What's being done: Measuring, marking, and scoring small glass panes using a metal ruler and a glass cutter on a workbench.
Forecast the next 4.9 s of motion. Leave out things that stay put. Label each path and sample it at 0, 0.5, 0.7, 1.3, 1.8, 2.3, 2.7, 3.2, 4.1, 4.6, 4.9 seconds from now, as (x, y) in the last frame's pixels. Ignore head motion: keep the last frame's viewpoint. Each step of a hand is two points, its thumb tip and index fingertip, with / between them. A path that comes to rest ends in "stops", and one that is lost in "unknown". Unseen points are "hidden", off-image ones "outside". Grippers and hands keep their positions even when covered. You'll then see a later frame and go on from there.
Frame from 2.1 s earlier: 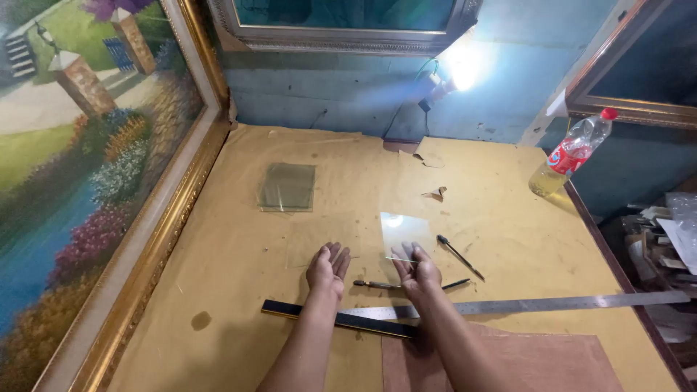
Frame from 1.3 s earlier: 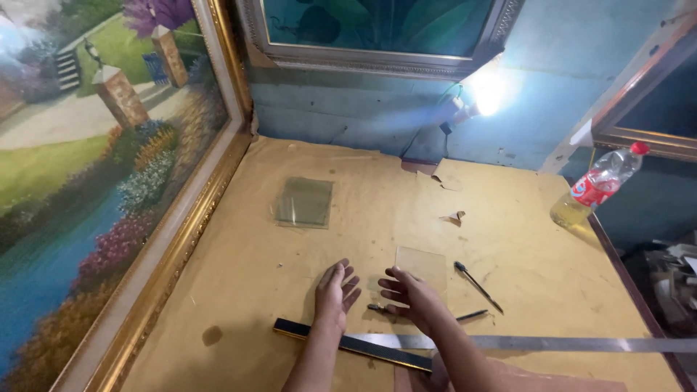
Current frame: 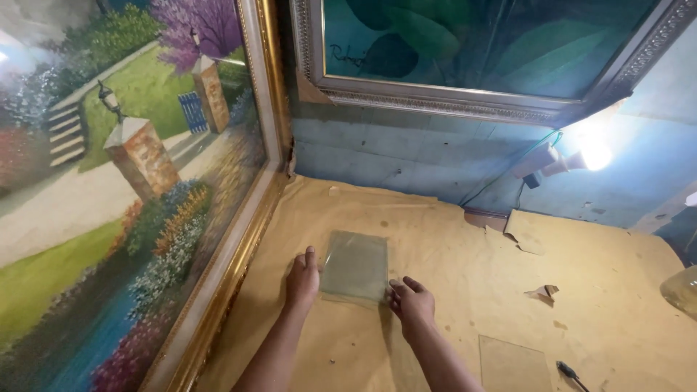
clear glass pane: (514, 367) (514, 367) (514, 367) (514, 367) (514, 367) (509, 376) (503, 389) outside outside stops
left hand: (308, 248)/(316, 263) (316, 252)/(321, 269) (323, 250)/(317, 257) (332, 246)/(320, 246) (418, 339)/(412, 330) outside/(466, 374) outside outside outside outside outside
right hand: (395, 284)/(403, 280) (365, 295)/(353, 304) (389, 283)/(380, 283) (380, 277)/(394, 263) (535, 361)/(528, 352) outside/(551, 387) outside/(552, 386) outside/(551, 389) outside outside outside

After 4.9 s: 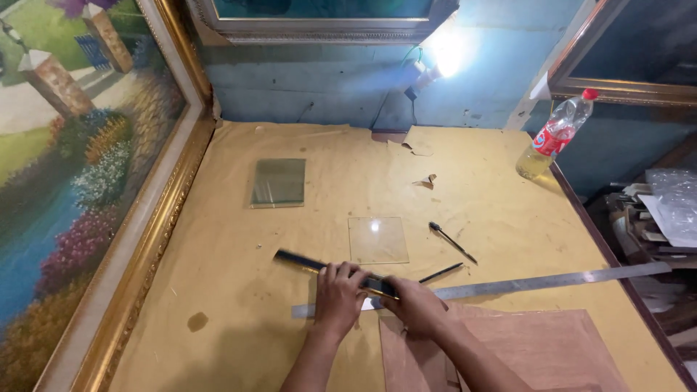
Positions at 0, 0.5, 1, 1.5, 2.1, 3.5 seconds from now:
clear glass pane: (378, 240) (378, 240) (378, 240) (378, 240) (372, 238) (343, 234)
black and gold straightedge bar: (346, 277) (391, 239) (374, 251) (374, 253) (402, 230) (350, 243)
brass-handled glass cutter: (377, 276) (377, 276) (377, 276) (396, 260) (432, 248) (372, 260)
left hand: (367, 292)/(371, 273) (364, 286)/(379, 278) (342, 279)/(356, 274) (374, 255)/(377, 236) (372, 245)/(370, 226) (350, 247)/(341, 222)
right hand: (383, 301)/(385, 290) (386, 282)/(406, 255) (382, 285)/(388, 288) (394, 265)/(390, 270) (407, 260)/(422, 256) (345, 280)/(367, 273)

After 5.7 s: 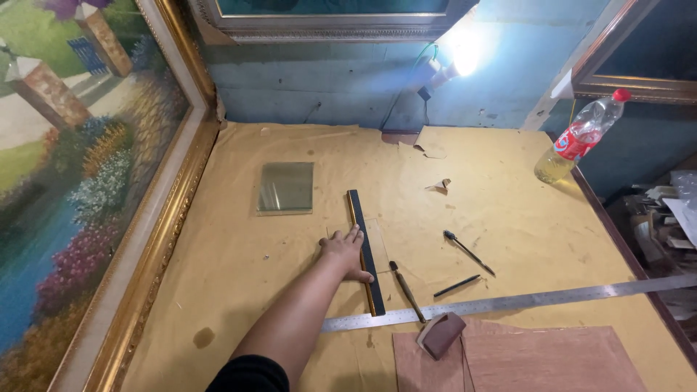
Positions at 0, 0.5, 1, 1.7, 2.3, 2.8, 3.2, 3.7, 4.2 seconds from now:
thin black brush: (469, 253) (469, 253) (469, 253) (443, 239) (396, 277) (398, 277) (390, 258) (382, 237) (404, 288)

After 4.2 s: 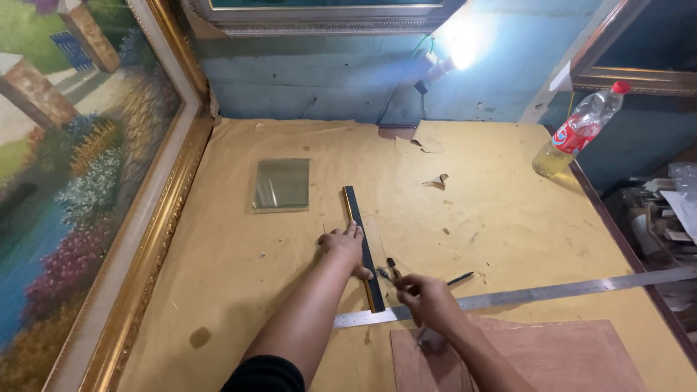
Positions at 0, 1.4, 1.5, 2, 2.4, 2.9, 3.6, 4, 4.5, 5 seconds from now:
brass-handled glass cutter: (399, 279) (396, 270) (393, 270) (375, 231) (369, 210) (367, 211) (368, 211) (367, 211) (365, 216) (384, 278)
thin black brush: (401, 283) (468, 234) stops
right hand: (400, 293)/(396, 285) (388, 271)/(392, 267) (389, 275)/(388, 272) (380, 240)/(379, 238) (376, 224)/(376, 216) (367, 217)/(375, 215) (361, 214)/(373, 213) (360, 212)/(373, 210) (359, 216)/(368, 214) (380, 280)/(387, 276)

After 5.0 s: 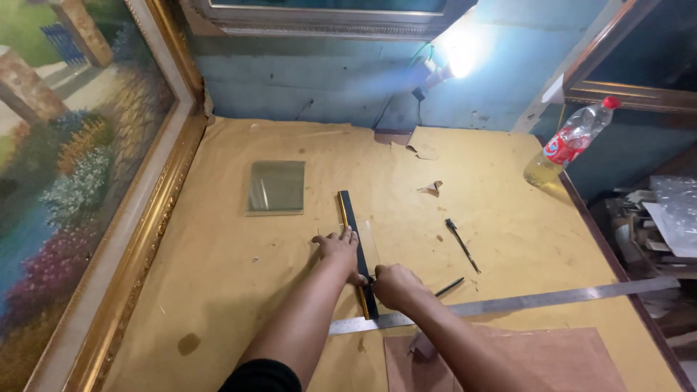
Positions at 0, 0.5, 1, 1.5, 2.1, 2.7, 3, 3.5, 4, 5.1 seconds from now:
clear glass pane: (348, 249) (339, 256) (335, 264) (341, 269) (364, 264) (374, 261) (357, 264) (342, 252) (343, 248) (348, 245)
black and gold straightedge bar: (357, 254) (356, 244) (388, 230) (390, 234) (390, 234) (390, 234) (390, 234) (388, 232) (366, 246) (344, 243)
brass-handled glass cutter: (377, 282) (383, 271) (417, 265) stops
narrow clear glass strip: hidden hidden hidden hidden (460, 271) (537, 234) (538, 227) (537, 233) stops
left hand: (363, 278)/(354, 234) (345, 279)/(335, 255) (329, 274)/(307, 259) (329, 274)/(312, 269) (358, 281)/(349, 272) (375, 276)/(367, 269) (356, 280)/(351, 268) (339, 269)/(323, 247) (342, 269)/(341, 250) (341, 263)/(339, 230)
right hand: (373, 284)/(380, 280) (363, 292)/(383, 285) (386, 268)/(399, 249) (369, 276)/(368, 271) (469, 280)/(471, 274) (552, 251)/(550, 243) (539, 243)/(537, 235) (405, 282)/(414, 266) (357, 281)/(365, 280) (328, 300)/(346, 271)

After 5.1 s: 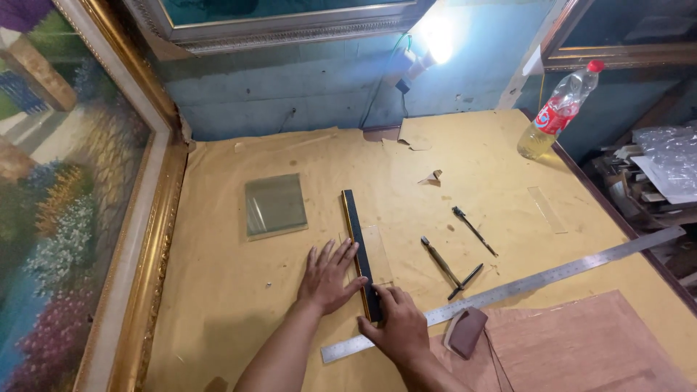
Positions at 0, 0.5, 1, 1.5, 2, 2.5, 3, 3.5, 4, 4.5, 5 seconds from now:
brass-handled glass cutter: (441, 262) (441, 262) (441, 262) (441, 262) (441, 262) (441, 262) (441, 262) (441, 262) (441, 262) (414, 263) (394, 281)
right hand: (361, 319)/(373, 284) (362, 319)/(373, 286) (362, 320)/(373, 286) (362, 320)/(374, 287) (362, 320)/(374, 287) (362, 320)/(374, 286) (363, 319)/(375, 286) (363, 318)/(375, 286) (416, 270)/(423, 259) (408, 263)/(412, 255) (396, 287)/(385, 283)

